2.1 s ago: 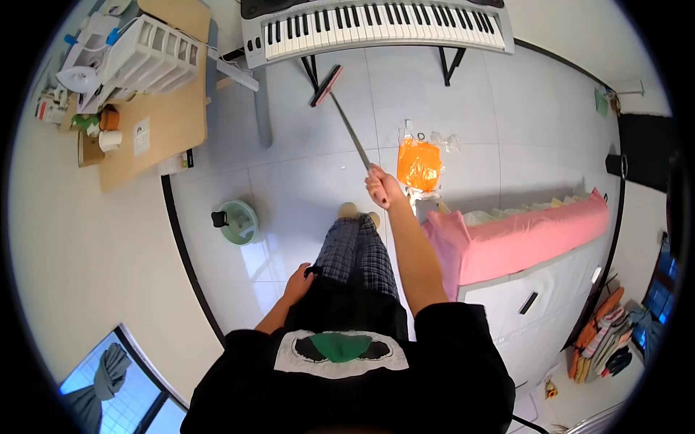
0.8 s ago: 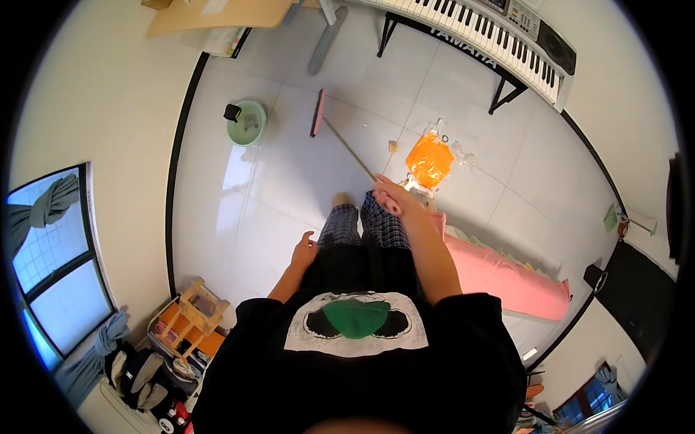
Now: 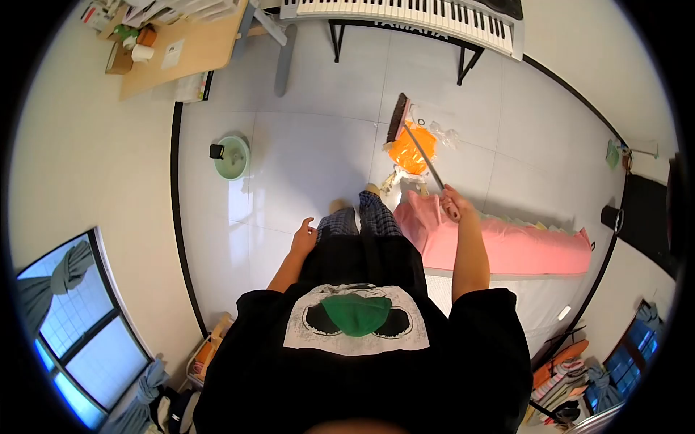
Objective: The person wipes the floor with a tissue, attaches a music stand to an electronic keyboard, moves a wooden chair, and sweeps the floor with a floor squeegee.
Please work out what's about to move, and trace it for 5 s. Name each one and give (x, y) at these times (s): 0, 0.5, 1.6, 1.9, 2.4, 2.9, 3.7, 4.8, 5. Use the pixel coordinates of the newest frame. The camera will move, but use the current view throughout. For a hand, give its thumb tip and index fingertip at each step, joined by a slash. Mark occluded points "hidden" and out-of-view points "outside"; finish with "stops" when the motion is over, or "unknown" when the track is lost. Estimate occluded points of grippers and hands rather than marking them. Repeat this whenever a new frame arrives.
pink broom with metal handle: (424, 155) (477, 157) (404, 132) (459, 140) (469, 161) (382, 160) (313, 153) (302, 200) (296, 227)
orange plastic bag: (413, 149) (484, 176) stops
small brown scrap: (387, 145) (446, 151) stops
left hand: (314, 231)/(311, 220) (312, 229)/(309, 217) (259, 160)/(261, 150) (298, 125)/(302, 115) (391, 95)/(399, 89) (374, 52)/(384, 56) (285, 71)/(296, 72) (283, 98)/(294, 100) (275, 133)/(287, 133)
right hand: (444, 191)/(444, 184) (480, 198)/(483, 187) (410, 170)/(413, 165) (446, 178)/(449, 175) (431, 206)/(426, 209) (301, 186)/(308, 194) (244, 169)/(259, 171) (232, 223)/(246, 225) (233, 252)/(246, 252)

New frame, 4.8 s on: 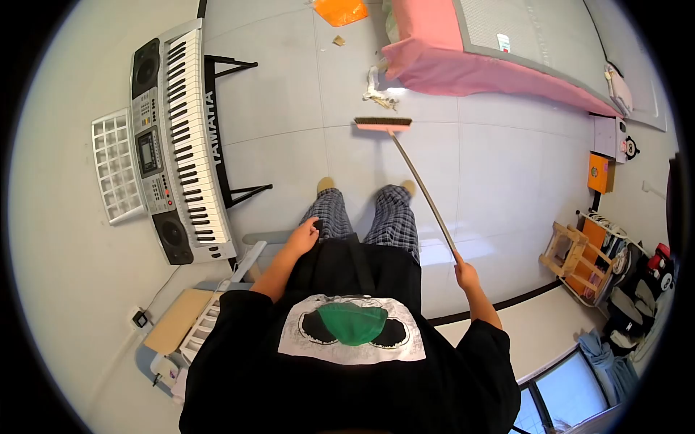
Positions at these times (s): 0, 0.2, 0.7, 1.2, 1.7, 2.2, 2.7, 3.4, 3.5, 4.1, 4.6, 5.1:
pink broom with metal handle: (424, 191) (452, 193) (446, 150) (383, 67) (341, 28) (391, 90) (375, 51) outside outside outside outside outside
orange plastic bag: (341, 10) (341, 10) (341, 10) (345, 2) outside stops
crumpled white tissue: (376, 92) (376, 92) (393, 90) (341, 24) outside stops
left hand: (317, 233)/(316, 221) (356, 234)/(354, 221) (422, 247)/(420, 236) (396, 216)/(391, 204) (334, 157)/(333, 147) (328, 153)/(328, 143) (321, 147)/(322, 138) (268, 47)/(269, 48) (260, 23)/(261, 25) outside outside outside
right hand: (456, 266)/(457, 250) (484, 260)/(484, 246) (488, 206)/(484, 191) (417, 110)/(411, 95) (384, 73)/(378, 57) (443, 162)/(440, 143) (396, 104)/(397, 89) outside outside (313, 5)/(326, 6) outside outside

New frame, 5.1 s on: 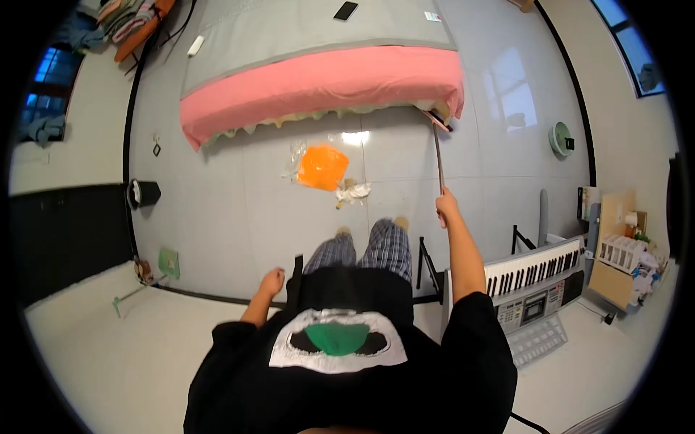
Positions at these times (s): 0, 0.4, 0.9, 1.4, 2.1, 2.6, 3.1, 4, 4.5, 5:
pink broom with metal handle: (440, 163) (415, 179) (428, 230) (411, 249) (368, 279) (335, 298) (359, 274) (321, 291) (290, 313) (350, 324)
left hand: (283, 273)/(283, 271) (290, 287)/(291, 285) (315, 280)/(316, 277) (280, 275)/(281, 271) (223, 258)/(224, 256) (225, 254)/(225, 253) (217, 256)/(217, 255) (197, 235)/(197, 235) (211, 234)/(211, 234) (206, 252)/(207, 252)
right hand: (442, 201)/(442, 187) (416, 224)/(418, 207) (426, 272)/(430, 258) (385, 292)/(399, 277) (334, 306)/(351, 297) (299, 332)/(316, 324) (325, 295)/(342, 287) (282, 304)/(302, 300) (253, 332)/(269, 329) (318, 332)/(335, 330)

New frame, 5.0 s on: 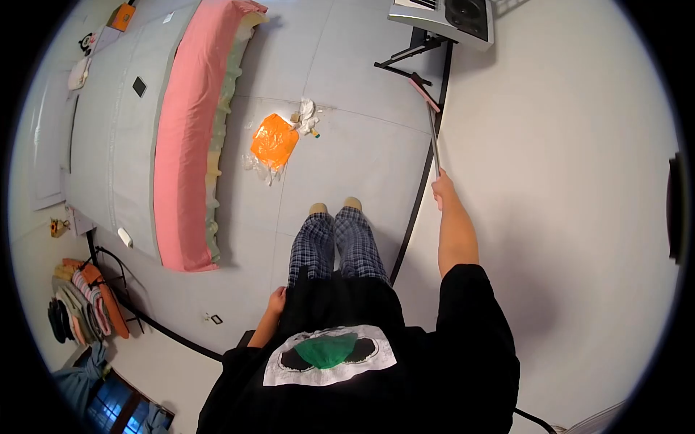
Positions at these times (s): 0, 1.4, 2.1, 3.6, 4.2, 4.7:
pink broom with metal handle: (435, 143) (338, 126) (341, 173) (299, 72) (254, 137) (267, 223)
orange plastic bag: (274, 141) (274, 141) (274, 141) (274, 141) (274, 141) (256, 225)
left hand: (286, 286)/(288, 287) (305, 304)/(307, 305) (304, 313)/(310, 313) (329, 298)/(333, 297) (326, 297)/(329, 295) (322, 311)/(327, 308)
right hand: (434, 187)/(439, 168) (358, 172)/(356, 151) (374, 220)/(371, 198) (316, 96)/(313, 85) (286, 164)/(277, 147) (314, 236)/(299, 221)

